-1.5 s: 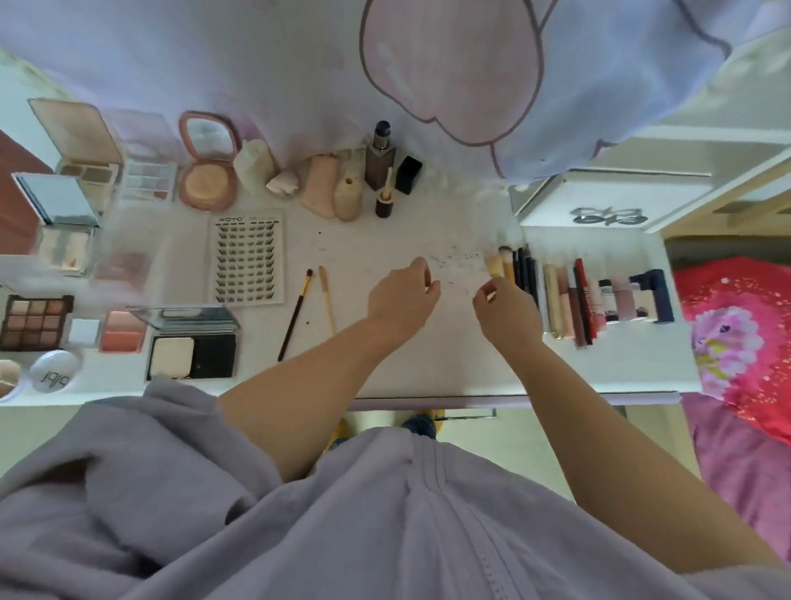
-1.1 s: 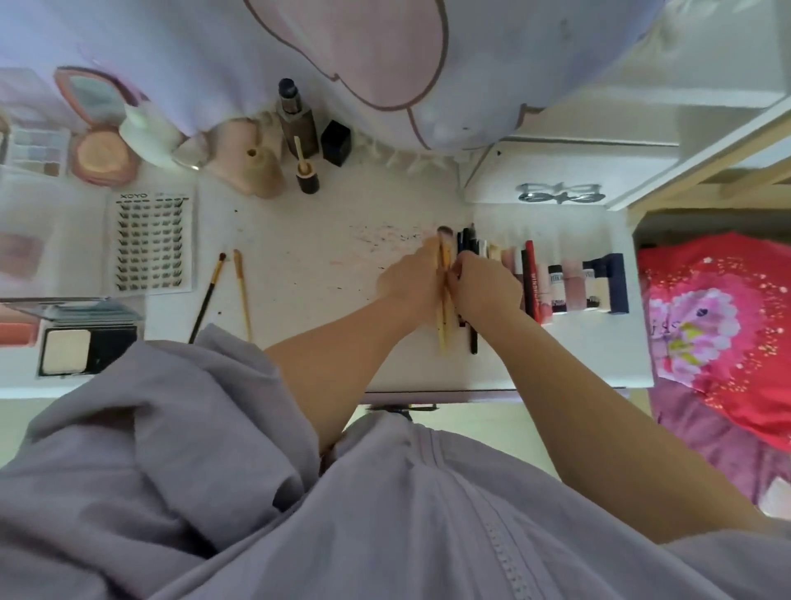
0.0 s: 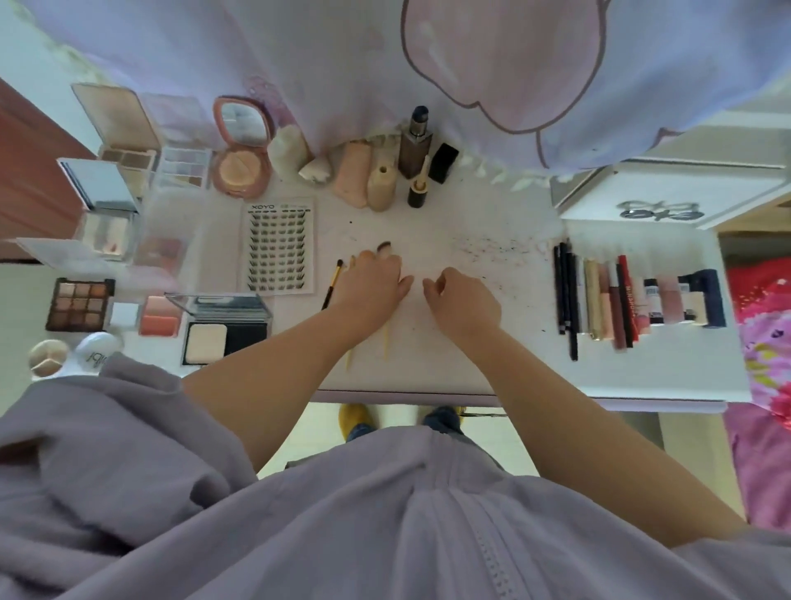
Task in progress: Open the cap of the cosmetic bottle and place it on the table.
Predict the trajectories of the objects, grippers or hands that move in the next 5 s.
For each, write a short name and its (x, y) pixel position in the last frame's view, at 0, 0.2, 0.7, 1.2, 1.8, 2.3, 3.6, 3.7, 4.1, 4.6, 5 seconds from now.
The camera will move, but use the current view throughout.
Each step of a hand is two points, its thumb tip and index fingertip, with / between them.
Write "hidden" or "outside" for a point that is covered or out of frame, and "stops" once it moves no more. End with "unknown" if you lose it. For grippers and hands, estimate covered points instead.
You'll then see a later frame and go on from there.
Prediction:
yellow makeup brush with pale bristles: (357, 309) (370, 292) stops
yellow makeup brush with brown bristles: (386, 303) (394, 283) stops
slim black eyeliner pen: (559, 289) (559, 289) (569, 270) (518, 288) (424, 283) (402, 296) (416, 291) stops
black eyeliner cap: hidden hidden hidden (561, 292) (500, 281) (429, 284) (432, 296) stops
slim black eyeliner pen: (565, 282) (565, 282) (565, 282) (565, 282) (565, 282) (565, 282) (545, 275) (529, 273) (496, 284) (485, 302) (446, 295)
black eyeliner cap: hidden hidden hidden hidden hidden hidden (555, 263) (547, 271) (507, 282) (500, 301) (488, 281)
left hand: (409, 270)/(388, 270) (493, 273)/(474, 280) (538, 272)/(527, 269) (494, 287)/(484, 298) (408, 285)/(415, 293) (404, 265)/(388, 265) (531, 274)/(523, 270) (517, 274)/(509, 272) (488, 275)/(484, 290) (484, 295)/(477, 309) (445, 261)/(445, 280)
right hand: (431, 275)/(442, 290) (520, 271)/(522, 280) (557, 250)/(555, 261) (499, 279)/(497, 307) (493, 274)/(486, 287) (426, 282)/(434, 286) (545, 242)/(548, 262) (532, 252)/(530, 273) (498, 279)/(491, 300) (493, 295)/(488, 315) (497, 286)/(497, 292)

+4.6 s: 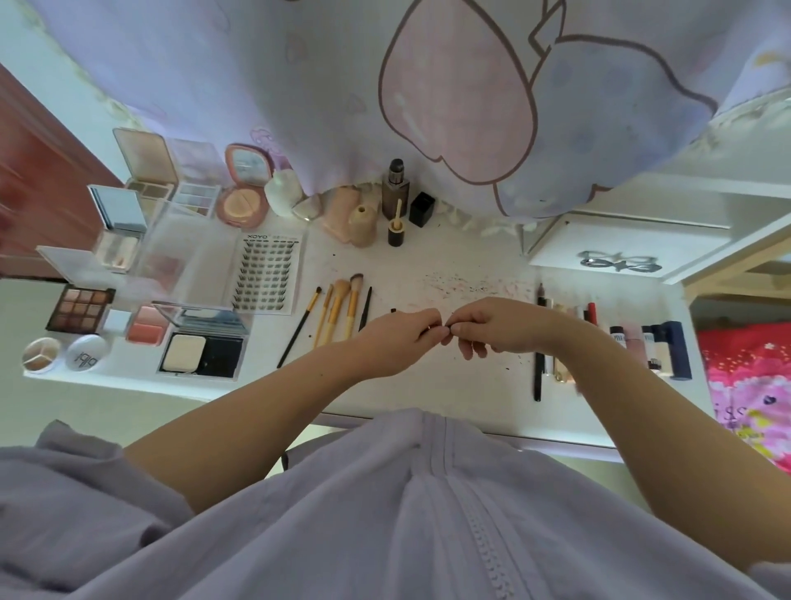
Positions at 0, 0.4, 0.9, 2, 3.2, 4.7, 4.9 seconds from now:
slim black eyeliner pen: (435, 328) (413, 321) (389, 308) (413, 303) (413, 303) (413, 303) hidden
black eyeliner cap: (451, 329) (453, 315) (399, 319) (398, 328) (398, 328) hidden hidden
long black makeup pencil: (539, 364) (539, 364) (539, 364) (504, 329) (431, 319) (416, 360) (416, 360)
small clear pencil cap: hidden hidden hidden (519, 276) (451, 325) hidden hidden
silver mascara tube: (548, 346) (548, 346) (548, 346) (548, 346) (548, 346) (484, 306) (477, 299)
left hand: (442, 325)/(437, 339) (415, 294)/(414, 312) (395, 287)/(377, 300) (509, 293)/(501, 296) (431, 267)/(415, 282) (484, 306)/(467, 307) (475, 297)/(457, 300)
right hand: (449, 325)/(443, 343) (463, 322)/(464, 327) (399, 320)/(411, 335) (508, 275)/(524, 291) (451, 321)/(458, 327) (495, 284)/(497, 324) (486, 284)/(487, 309)

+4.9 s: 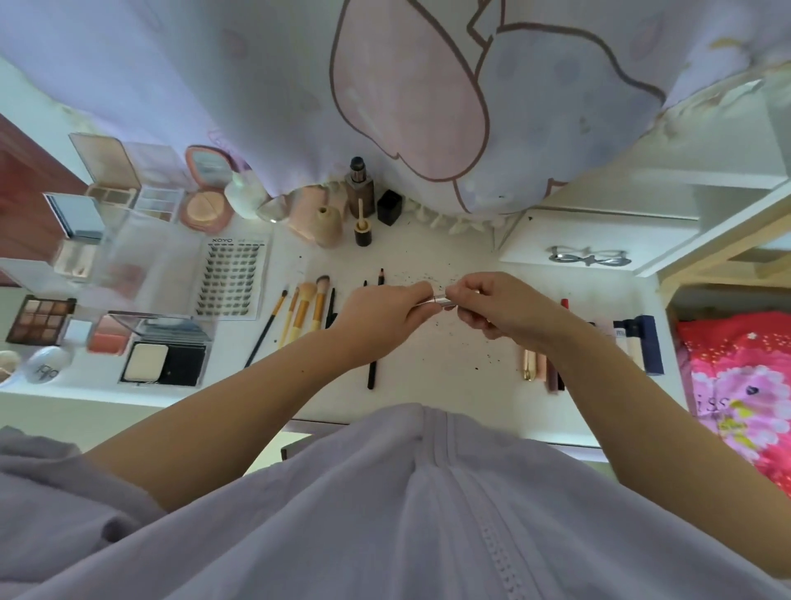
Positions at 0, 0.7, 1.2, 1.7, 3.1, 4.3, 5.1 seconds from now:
silver mascara tube: (429, 302) (426, 292) (425, 297) (428, 299) (432, 302) (421, 303) (404, 328)
silver mascara cap with wand: (452, 303) (451, 294) (446, 296) (452, 299) (462, 306) (499, 306) (418, 331)
left hand: (435, 298)/(419, 301) (436, 292)/(419, 288) (434, 296)/(418, 291) (435, 300)/(420, 296) (440, 303)/(427, 297) (421, 301)/(417, 298) (411, 308)/(390, 316)
right hand: (443, 285)/(446, 311) (449, 273)/(446, 300) (448, 283)/(446, 303) (455, 286)/(449, 303) (456, 290)/(453, 307) (502, 305)/(500, 308) (417, 334)/(427, 345)

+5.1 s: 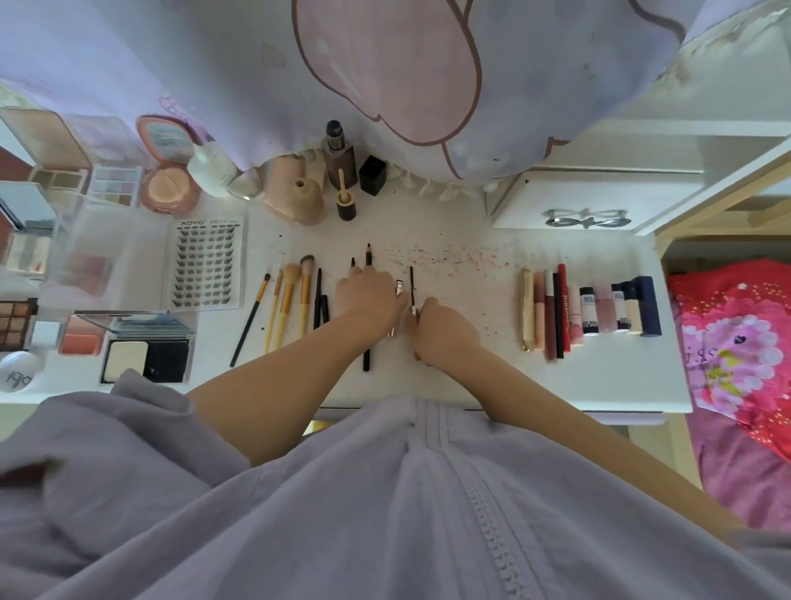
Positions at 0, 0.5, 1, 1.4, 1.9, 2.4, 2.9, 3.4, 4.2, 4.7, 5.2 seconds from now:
silver mascara cap with wand: (414, 313) (414, 324) (415, 335) stops
gold mascara tube: (528, 317) (528, 317) (512, 288) (465, 289) (419, 286) (443, 294) (438, 291) (445, 291) (449, 287) stops
gold mascara cap with wand: hidden hidden hidden (487, 278) (446, 285) (478, 302) (475, 299) (482, 303) (496, 300) (497, 295) (502, 298)
left hand: (403, 284)/(381, 294) (475, 269)/(464, 269) (508, 297)/(490, 297) (456, 294)/(447, 294) (425, 282)/(421, 284) (446, 289)/(439, 285) (440, 284)/(434, 282) (448, 287)/(440, 283) (452, 285)/(440, 280) stops
right hand: (411, 311)/(422, 321) (512, 267)/(516, 284) (505, 255)/(523, 271) (459, 258)/(477, 290) (442, 255)/(442, 274) (460, 264)/(464, 298) (462, 273)/(458, 291) (471, 274)/(465, 294) (474, 260)/(472, 301) (478, 257)/(470, 292) (485, 265)/(475, 290)

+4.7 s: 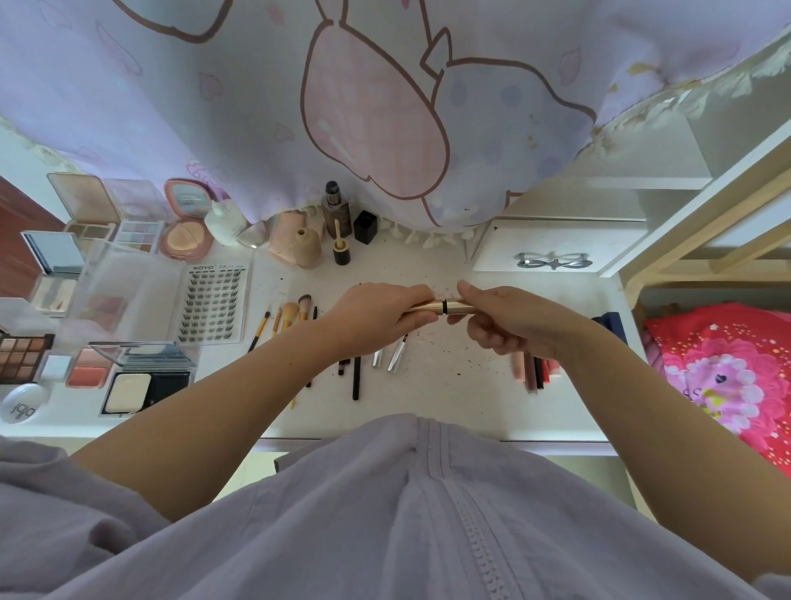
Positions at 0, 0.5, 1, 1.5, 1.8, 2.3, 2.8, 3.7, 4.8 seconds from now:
gold mascara tube: (428, 307) (432, 310) (413, 312) (432, 346) (412, 346) (404, 340) (397, 333) stops
gold mascara cap with wand: (461, 308) (466, 310) (499, 325) (479, 347) (434, 349) (423, 329) (412, 310) stops
peach-pink lip gloss tube: (518, 365) (518, 365) (518, 365) (518, 365) (518, 365) (518, 365) (510, 342) (421, 326) (423, 336)
brown-pink lip gloss cap with applicator: hidden hidden hidden (516, 322) (516, 322) (516, 322) (493, 321) (441, 320) (451, 332)
left hand: (431, 309)/(426, 306) (436, 312)/(428, 311) (408, 312)/(403, 315) (435, 331)/(414, 345) (420, 330)/(397, 337) (426, 305)/(411, 304) (507, 335)/(488, 328) (422, 324)/(409, 336) (423, 334)/(407, 346)
right hand: (453, 287)/(448, 319) (459, 294)/(452, 318) (503, 323)/(502, 324) (469, 349)/(469, 362) (435, 355)/(437, 370) (455, 320)/(463, 333) (503, 307)/(513, 323) (442, 303)/(448, 333) (450, 313)/(446, 340)

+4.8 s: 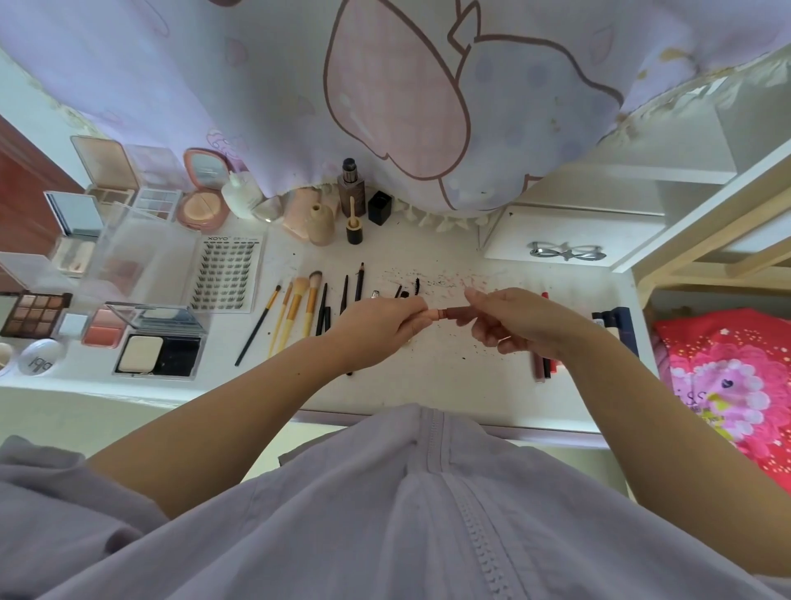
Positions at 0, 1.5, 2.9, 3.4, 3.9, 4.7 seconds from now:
brown-pink lip gloss cap with applicator: (460, 313) (443, 317) hidden hidden hidden hidden
dark red lip gloss tube: (538, 366) (538, 366) (519, 298) (521, 291) (526, 284) (525, 280)
silver lip gloss cap with applicator: (533, 306) (533, 306) (542, 291) (544, 287) (551, 283) (552, 279)
left hand: (432, 314)/(415, 325) (430, 298)/(412, 300) (507, 301)/(500, 306) (508, 294)/(500, 296) (513, 284)/(501, 288) (511, 282)/(501, 287)
right hand: (460, 294)/(454, 321) (437, 318)/(449, 333) (535, 275)/(537, 290) (542, 271)/(542, 300) (546, 263)/(545, 294) (540, 261)/(536, 292)

